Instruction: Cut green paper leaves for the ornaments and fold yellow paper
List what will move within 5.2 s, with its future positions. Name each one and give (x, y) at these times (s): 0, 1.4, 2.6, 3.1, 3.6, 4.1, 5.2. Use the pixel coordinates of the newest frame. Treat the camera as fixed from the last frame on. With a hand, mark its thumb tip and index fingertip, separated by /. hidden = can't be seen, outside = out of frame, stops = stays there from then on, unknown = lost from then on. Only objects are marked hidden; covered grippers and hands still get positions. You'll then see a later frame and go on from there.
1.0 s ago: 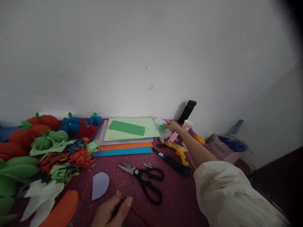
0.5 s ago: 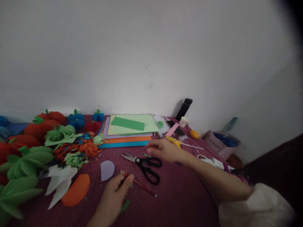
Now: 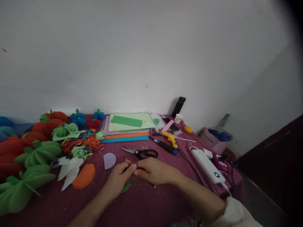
red pencil: (141, 174) (151, 178) (151, 176) (152, 173) (152, 173) (154, 172) (140, 167)

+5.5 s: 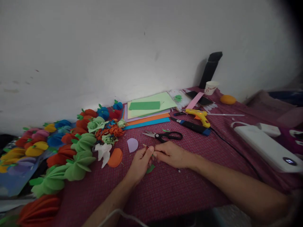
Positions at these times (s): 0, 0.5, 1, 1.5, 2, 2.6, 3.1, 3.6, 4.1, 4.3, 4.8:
red pencil: (157, 156) (157, 156) (162, 156) (162, 147) (158, 151) (163, 159) stops
curled green paper strip: (153, 158) (153, 157) (151, 146) (142, 140) (131, 138) (152, 146) (159, 146) (155, 154) (155, 156) (155, 150) (152, 152)
left hand: (152, 148)/(152, 159) (153, 147)/(152, 159) (152, 149)/(152, 155) (139, 145)/(140, 151) (131, 143)/(133, 147) (152, 150)/(154, 156) (150, 148)/(151, 144) (153, 151)/(156, 148) (151, 149)/(150, 153) (149, 147)/(149, 147) (156, 153)/(151, 152)
right hand: (155, 155)/(161, 160) (155, 154)/(161, 161) (154, 148)/(157, 157) (155, 142)/(158, 151) (157, 153)/(161, 153) (154, 147)/(149, 141) (155, 145)/(156, 147) (153, 152)/(155, 160) (152, 158)/(157, 157) (153, 151)/(156, 155) (153, 147)/(155, 152)

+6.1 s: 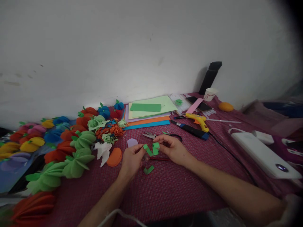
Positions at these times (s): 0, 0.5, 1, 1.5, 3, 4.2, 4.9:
curled green paper strip: (151, 149) (153, 153) (153, 153) (155, 147) hidden (170, 102) (174, 102)
left hand: (148, 147)/(151, 148) (151, 153)/(156, 156) (155, 153)/(156, 160) (152, 155)/(155, 163) (144, 149)/(149, 152) (138, 144)/(143, 142) (140, 146)/(145, 144)
right hand: (156, 147)/(154, 143) (156, 152)/(151, 148) (154, 151)/(152, 150) (152, 144)/(154, 146) unknown

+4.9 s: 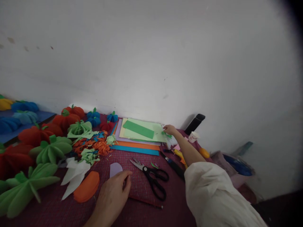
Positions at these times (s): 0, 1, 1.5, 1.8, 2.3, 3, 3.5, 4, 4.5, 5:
left hand: (128, 177)/(133, 174) (128, 178)/(133, 176) (128, 177)/(133, 175) (128, 174)/(132, 170) (126, 174)/(130, 161) (126, 174)/(131, 167) (116, 165)/(121, 157) (113, 162)/(118, 152) (89, 175)/(95, 168) (76, 208)/(82, 192)

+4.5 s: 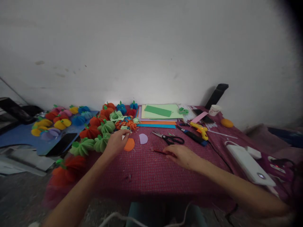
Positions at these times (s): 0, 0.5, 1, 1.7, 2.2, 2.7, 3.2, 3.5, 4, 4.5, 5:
orange paper pumpkin: (69, 171) (69, 171) (69, 171) (69, 171) (69, 171) (69, 171) (69, 171) (69, 171) (83, 165) stops
left hand: (127, 134)/(130, 132) (126, 151)/(127, 146) (121, 150)/(122, 143) (129, 152)/(128, 147) (129, 153)/(128, 146) (121, 168)/(124, 160) (53, 198)/(50, 190) (61, 190)/(60, 186) (84, 178)/(81, 176) (71, 187)/(63, 181) (74, 179)/(68, 169)
right hand: (169, 156)/(163, 154) (141, 139)/(138, 136) (133, 143)/(128, 145) (129, 146)/(127, 143) (129, 146)/(126, 141) (132, 143)/(130, 142) (81, 177)/(84, 175) (76, 175)/(84, 168) (95, 158)/(94, 158) (100, 161)/(97, 158) (97, 169)/(100, 155)

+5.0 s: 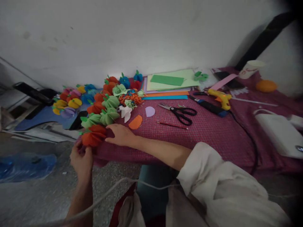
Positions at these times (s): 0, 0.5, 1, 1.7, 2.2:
orange paper pumpkin: (94, 136) (97, 138) (127, 114) (144, 118) (145, 114)
left hand: (89, 146)/(83, 140) (90, 147)/(89, 143) (117, 120)/(118, 117) (135, 123)/(136, 120) (131, 123)/(131, 121)
right hand: (105, 140)/(106, 128) (112, 134)/(107, 124) (141, 114)/(135, 108) (154, 112)/(150, 113) (155, 111)/(156, 114)

